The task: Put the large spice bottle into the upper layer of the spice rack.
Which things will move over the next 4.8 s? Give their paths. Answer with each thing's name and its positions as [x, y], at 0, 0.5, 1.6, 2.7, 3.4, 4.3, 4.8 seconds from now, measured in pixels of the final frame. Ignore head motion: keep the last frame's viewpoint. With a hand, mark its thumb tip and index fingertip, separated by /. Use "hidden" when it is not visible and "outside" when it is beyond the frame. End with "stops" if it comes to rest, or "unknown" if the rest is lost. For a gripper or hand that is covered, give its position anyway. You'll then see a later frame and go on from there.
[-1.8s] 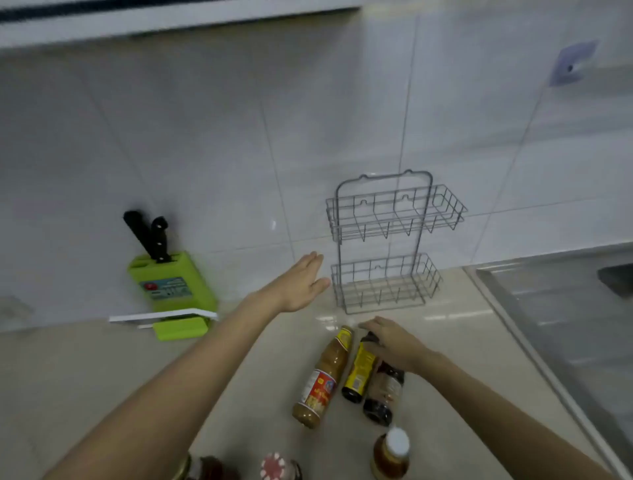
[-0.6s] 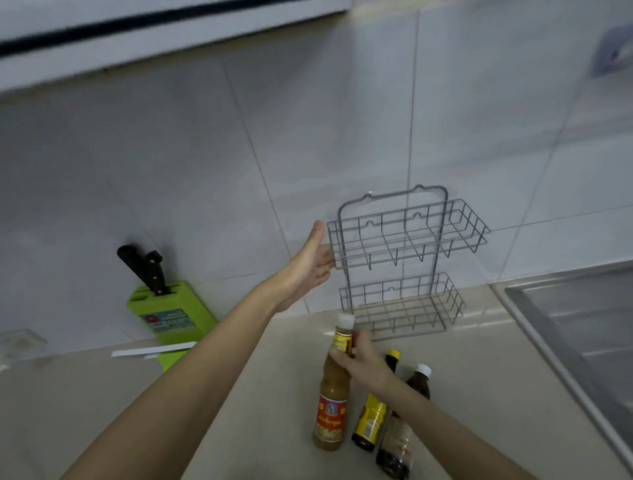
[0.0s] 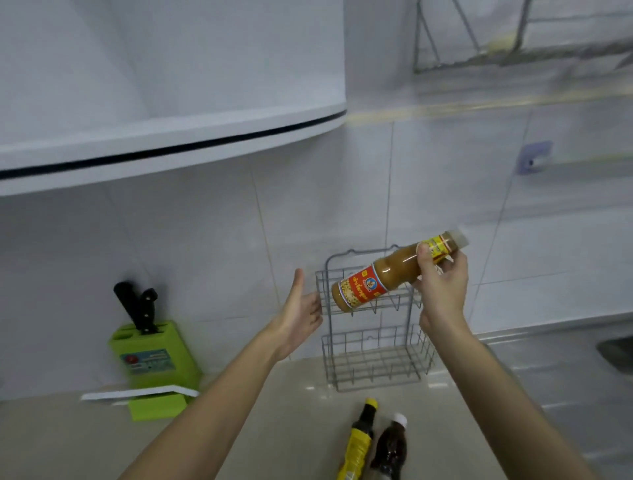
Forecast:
tall tan sauce bottle with red and yellow labels: [393, 271] [349, 261] [332, 263] [333, 271] stops
dark Maggi bottle with yellow cap and label: [357, 446] [357, 446] [357, 446] [349, 448] [330, 421] [367, 258] [363, 274]
dark brown fish sauce bottle with white cap: [391, 452] [391, 452] [391, 452] [405, 474] [399, 431] [398, 245] [388, 264]
left hand: [300, 271]/[320, 295] [305, 274]/[327, 290] [312, 290]/[323, 299] [370, 434]/[361, 424] [350, 393]/[333, 396] [377, 241]/[376, 227] [370, 234]/[365, 228]
right hand: [422, 244]/[434, 242] [355, 239]/[356, 235] [345, 263]/[344, 243] [405, 443]/[402, 433] [389, 369]/[390, 369] [396, 208]/[396, 207] [381, 233]/[377, 228]

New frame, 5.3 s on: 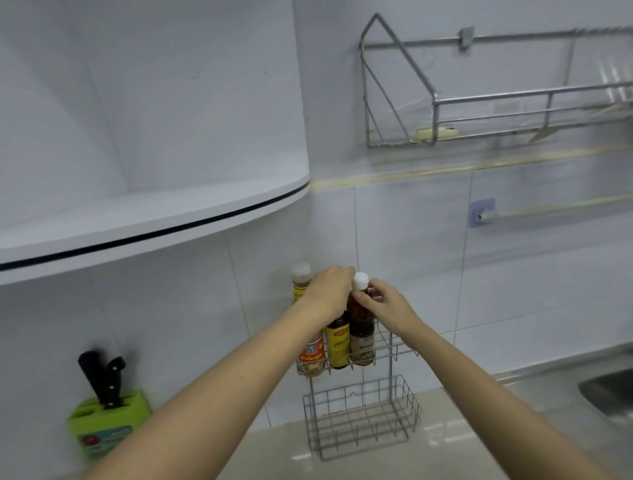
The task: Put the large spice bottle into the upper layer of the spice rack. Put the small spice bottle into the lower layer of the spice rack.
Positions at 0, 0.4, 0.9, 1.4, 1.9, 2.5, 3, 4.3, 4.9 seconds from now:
left hand: [339, 292]/[347, 282] [336, 292]/[337, 289] [333, 291]/[335, 289] [333, 292]/[337, 284] [329, 290]/[333, 286] outside outside outside outside
right hand: [355, 291]/[352, 286] [356, 295]/[353, 295] [355, 299]/[352, 296] [358, 284]/[355, 276] [358, 283]/[356, 276] [309, 459]/[309, 470] outside outside outside

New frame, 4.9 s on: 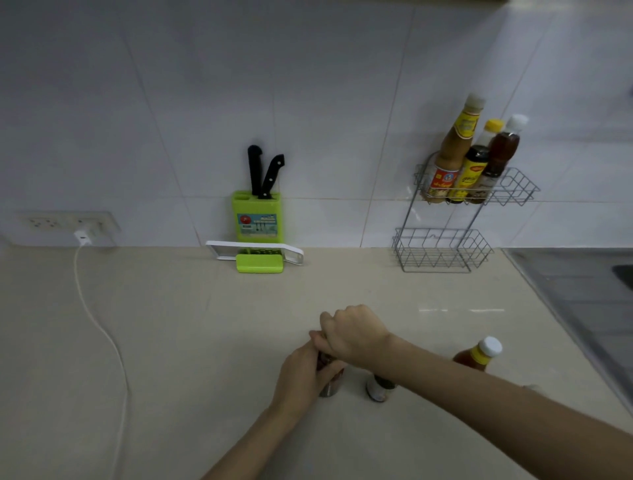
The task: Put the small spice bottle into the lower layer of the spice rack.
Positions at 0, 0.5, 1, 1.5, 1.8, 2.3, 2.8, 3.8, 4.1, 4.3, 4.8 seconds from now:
red sauce bottle with gold cap: [328, 369] [349, 311] [453, 232] [451, 229] [430, 229] [422, 231] stops
left hand: [345, 358]/[334, 348] [365, 308]/[360, 290] [389, 269]/[390, 269] [405, 256]/[396, 246] [416, 257]/[405, 239] [415, 261]/[413, 235] [417, 261]/[415, 235] [407, 375]/[404, 363] [409, 379]/[408, 372] [408, 378]/[405, 373] [405, 377]/[397, 371]
right hand: [312, 341]/[339, 331] [363, 280]/[370, 272] [499, 219]/[492, 228] [467, 215]/[471, 211] [442, 214]/[442, 208] [425, 215]/[423, 213] [423, 224]/[419, 222] [406, 369]/[417, 350] [405, 354]/[397, 342] [405, 357]/[402, 344] [402, 356]/[414, 346]

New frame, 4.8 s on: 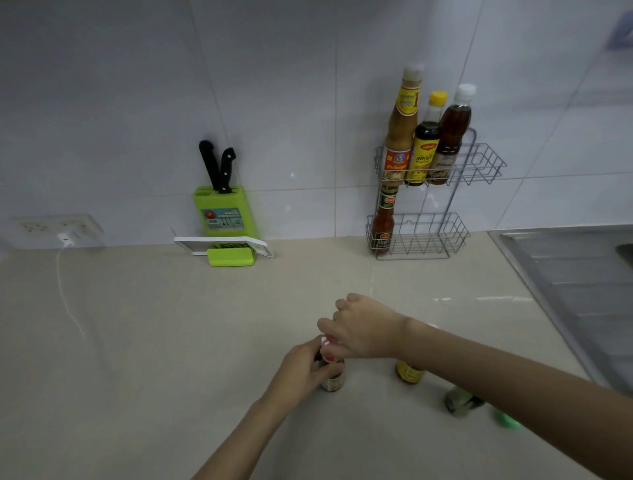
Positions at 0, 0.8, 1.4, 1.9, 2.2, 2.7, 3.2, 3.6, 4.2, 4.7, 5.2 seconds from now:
dark oyster sauce bottle with red and white cap: [331, 366] [331, 357] [361, 306] [416, 238] [447, 226] [420, 218] [407, 218] stops
left hand: [341, 365]/[334, 359] [339, 375]/[332, 350] [357, 297]/[366, 290] [371, 249]/[373, 255] [369, 245]/[374, 249] [377, 227]/[366, 231] [378, 228]/[378, 231] [381, 226]/[381, 230] [383, 226]/[379, 232] [382, 321]/[390, 315] [431, 366]/[434, 350]
right hand: [327, 344]/[346, 334] [314, 329]/[348, 331] [353, 230]/[359, 243] [472, 199]/[466, 214] [503, 209]/[499, 222] [440, 199]/[440, 204] [411, 193]/[413, 198] [414, 194]/[415, 200] [411, 203]/[415, 198] [445, 271]/[440, 276] [434, 341]/[442, 333]

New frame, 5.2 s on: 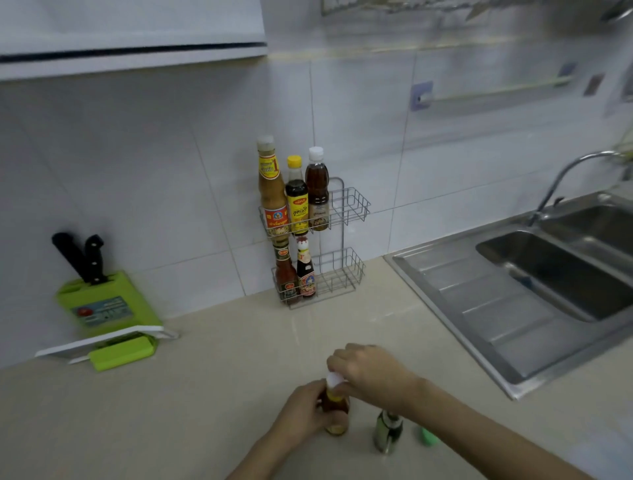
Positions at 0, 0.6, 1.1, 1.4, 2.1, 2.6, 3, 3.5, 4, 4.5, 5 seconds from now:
orange chili sauce bottle with white cap: [335, 406] [336, 407] [335, 405] [328, 402] [346, 300] [352, 257] [325, 260] [322, 266] stops
green bottle cap: [429, 436] [429, 436] [429, 436] [429, 436] [429, 436] [429, 436] [429, 436] [429, 436] [429, 436] [425, 428] [421, 418]
left hand: [346, 416]/[346, 397] [344, 416]/[341, 400] [347, 412]/[345, 388] [329, 407]/[323, 386] [289, 333]/[291, 336] [286, 296]/[276, 295] [270, 281]/[272, 287] [275, 276]/[279, 279] [293, 314]/[300, 317] [369, 453]/[368, 410] [396, 448]/[398, 419]
right hand: [339, 392]/[345, 380] [330, 388]/[331, 363] [321, 379]/[338, 362] [315, 380]/[319, 356] [369, 269]/[373, 271] [368, 241]/[374, 241] [324, 238]/[328, 233] [322, 246]/[321, 242] [355, 284]/[353, 287] [419, 431]/[420, 419] [419, 428]/[424, 409]

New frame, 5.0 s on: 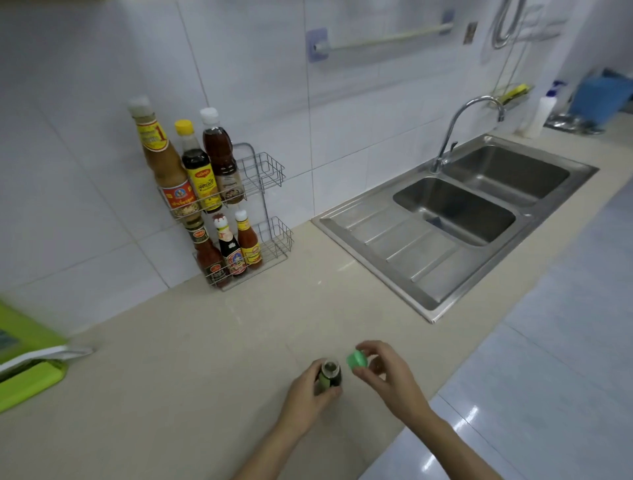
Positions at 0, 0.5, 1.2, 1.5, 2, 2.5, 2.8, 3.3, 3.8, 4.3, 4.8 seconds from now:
small dark bottle with green label: [328, 377] [327, 383] [324, 387] [324, 384] [322, 384] [319, 385] [318, 383] [316, 383] [285, 308] [298, 246] [271, 231]
green bottle cap: [357, 360] [329, 372] [325, 375] [325, 374] [322, 372] [320, 372] [317, 367] [307, 354] [297, 274] [323, 243] [276, 216]
left hand: [339, 392]/[337, 367] [338, 397]/[337, 378] [334, 398]/[331, 377] [334, 397]/[330, 376] [330, 396]/[326, 379] [330, 398]/[322, 383] [326, 393]/[319, 387] [327, 385]/[316, 371] [273, 322]/[277, 323] [220, 296]/[224, 298] [205, 281]/[207, 276]
right hand: [355, 370]/[357, 352] [331, 379]/[318, 363] [323, 380]/[309, 370] [317, 397]/[331, 370] [321, 378]/[311, 358] [311, 382]/[330, 367] [309, 372]/[336, 365] [292, 353]/[315, 344] [283, 278]/[297, 277] [309, 230]/[313, 241] [270, 219]/[278, 210]

